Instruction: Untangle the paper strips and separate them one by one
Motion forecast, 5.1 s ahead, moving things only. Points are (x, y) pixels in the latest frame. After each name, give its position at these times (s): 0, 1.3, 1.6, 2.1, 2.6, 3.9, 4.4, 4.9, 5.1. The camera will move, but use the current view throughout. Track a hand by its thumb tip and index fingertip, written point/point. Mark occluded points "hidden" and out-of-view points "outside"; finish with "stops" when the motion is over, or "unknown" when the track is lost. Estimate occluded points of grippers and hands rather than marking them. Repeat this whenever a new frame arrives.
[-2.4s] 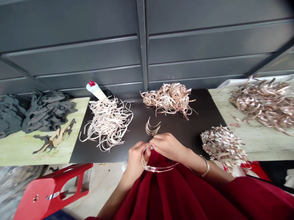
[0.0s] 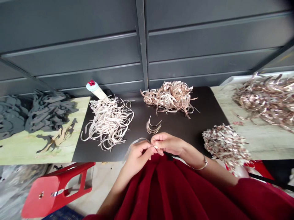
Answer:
rose-gold and white paper strip: (146, 140) (147, 129) (149, 140) (149, 145) (146, 129) (146, 138) (144, 137) (146, 141) (146, 140)
left hand: (154, 147)/(153, 157) (150, 150)/(152, 158) (154, 157)/(153, 165) (155, 155)/(156, 148) (156, 149)/(152, 137) (156, 154)/(151, 143) (154, 151)/(149, 135) (152, 150)/(151, 140) (152, 145)/(150, 140)
right hand: (154, 146)/(155, 150) (151, 147)/(154, 151) (158, 156)/(162, 159) (154, 154)/(158, 155) (155, 145)/(152, 138) (154, 148)/(147, 146) (155, 148)/(145, 143) (161, 145)/(150, 139) (160, 143)/(152, 140)

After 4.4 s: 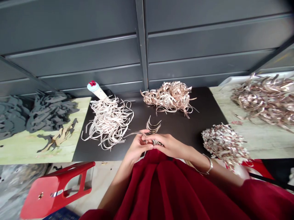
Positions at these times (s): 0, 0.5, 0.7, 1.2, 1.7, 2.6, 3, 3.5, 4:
rose-gold and white paper strip: (144, 135) (146, 138) (145, 138) (146, 134) (144, 136) (149, 140) (144, 133) (148, 140) (149, 141)
left hand: (154, 148)/(149, 133) (151, 147)/(150, 138) (151, 142)/(150, 138) (150, 138)/(148, 144) (143, 139)/(142, 148) (148, 144)/(148, 149) (149, 141)/(151, 131) (154, 143)/(154, 133) (151, 143)/(155, 139)
right hand: (155, 145)/(144, 141) (160, 142)/(149, 137) (159, 141)/(151, 137) (163, 136)/(161, 138) (178, 122)/(177, 122) (152, 138)/(152, 139) (150, 139)/(145, 138) (156, 138)/(148, 131) (162, 139)/(150, 127)

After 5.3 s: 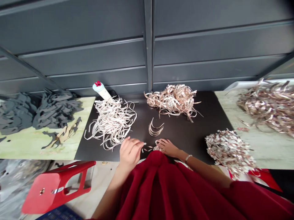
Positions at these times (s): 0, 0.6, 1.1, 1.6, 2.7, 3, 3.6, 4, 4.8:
rose-gold and white paper strip: hidden hidden hidden hidden (153, 120) (142, 131) (139, 128) (135, 146) (151, 169)
left hand: (139, 144)/(142, 144) (124, 138)/(125, 135) (123, 143)/(124, 140) (124, 143)/(126, 141) (132, 144)/(134, 143) (143, 135)/(145, 137) (141, 133)/(145, 135) (151, 140)/(151, 146) (154, 144)/(158, 150)
right hand: (161, 150)/(156, 145) (156, 150)/(153, 143) (168, 141)/(167, 137) (152, 149)/(154, 148) (155, 126)/(155, 124) (146, 134)/(146, 136) (153, 138)/(153, 140) (156, 140)/(154, 142) (158, 140)/(159, 149)

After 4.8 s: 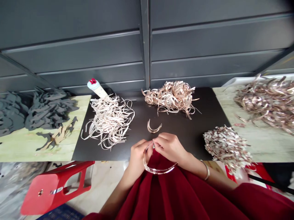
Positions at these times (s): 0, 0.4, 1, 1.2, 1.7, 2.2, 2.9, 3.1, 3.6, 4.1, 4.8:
rose-gold and white paper strip: (151, 170) (151, 167) (150, 161) (151, 159) (148, 168) (130, 141) (148, 136) (153, 134) (154, 137) (151, 137) (148, 138)
left hand: (153, 144)/(157, 150) (152, 143)/(155, 149) (152, 141)/(155, 148) (152, 140)/(155, 149) (152, 142)/(155, 149) (154, 141)/(152, 151) (157, 148)/(157, 158) (153, 147)/(153, 155) (152, 151)/(153, 158) (157, 153)/(154, 136) (155, 154)/(152, 141)
right hand: (157, 140)/(158, 148) (155, 140)/(155, 145) (157, 137)/(157, 144) (156, 141)/(157, 146) (156, 137)/(157, 141) (155, 145)/(157, 146) (163, 147)/(162, 150) (163, 143)/(159, 147) (158, 145)/(159, 152) (153, 148)/(156, 155) (157, 143)/(151, 148)

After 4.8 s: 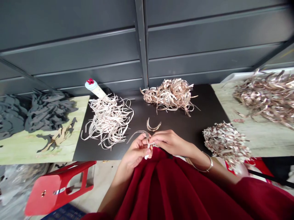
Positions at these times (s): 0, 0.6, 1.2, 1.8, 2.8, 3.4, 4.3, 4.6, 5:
rose-gold and white paper strip: (147, 136) (143, 138) (144, 140) (143, 138) (148, 137) (148, 141) (153, 138) stops
left hand: (153, 152)/(150, 139) (153, 152)/(149, 134) (150, 146)/(147, 135) (146, 140)/(144, 150) (146, 144)/(152, 146) (151, 147)/(153, 145) (149, 136)/(150, 139) (149, 135)/(151, 138) (151, 136)/(154, 140)
right hand: (155, 141)/(149, 146) (157, 145)/(145, 144) (161, 140)/(154, 138) (166, 134)/(168, 136) (199, 111)/(188, 112) (148, 141)/(153, 143) (157, 135)/(154, 138) stops

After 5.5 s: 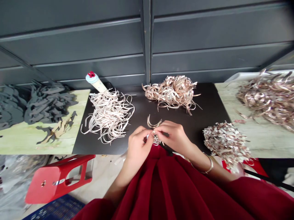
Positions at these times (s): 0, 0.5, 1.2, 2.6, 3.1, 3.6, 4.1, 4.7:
rose-gold and white paper strip: (153, 132) (126, 159) (128, 159) (154, 129) (123, 158) (125, 159) (154, 144) (149, 136)
left hand: (152, 133)/(155, 137) (153, 133)/(157, 135) (153, 134)/(158, 133) (150, 132)/(156, 131) (147, 133)/(152, 131) (149, 135)/(154, 134) (154, 145)/(152, 141) (153, 145)/(150, 153)
right hand: (157, 130)/(155, 137) (156, 134)/(152, 133) (157, 132)/(155, 132) (160, 129)/(158, 130) (161, 130)/(160, 132) (156, 131)/(156, 136) (159, 148)/(162, 150) (154, 148)/(157, 151)

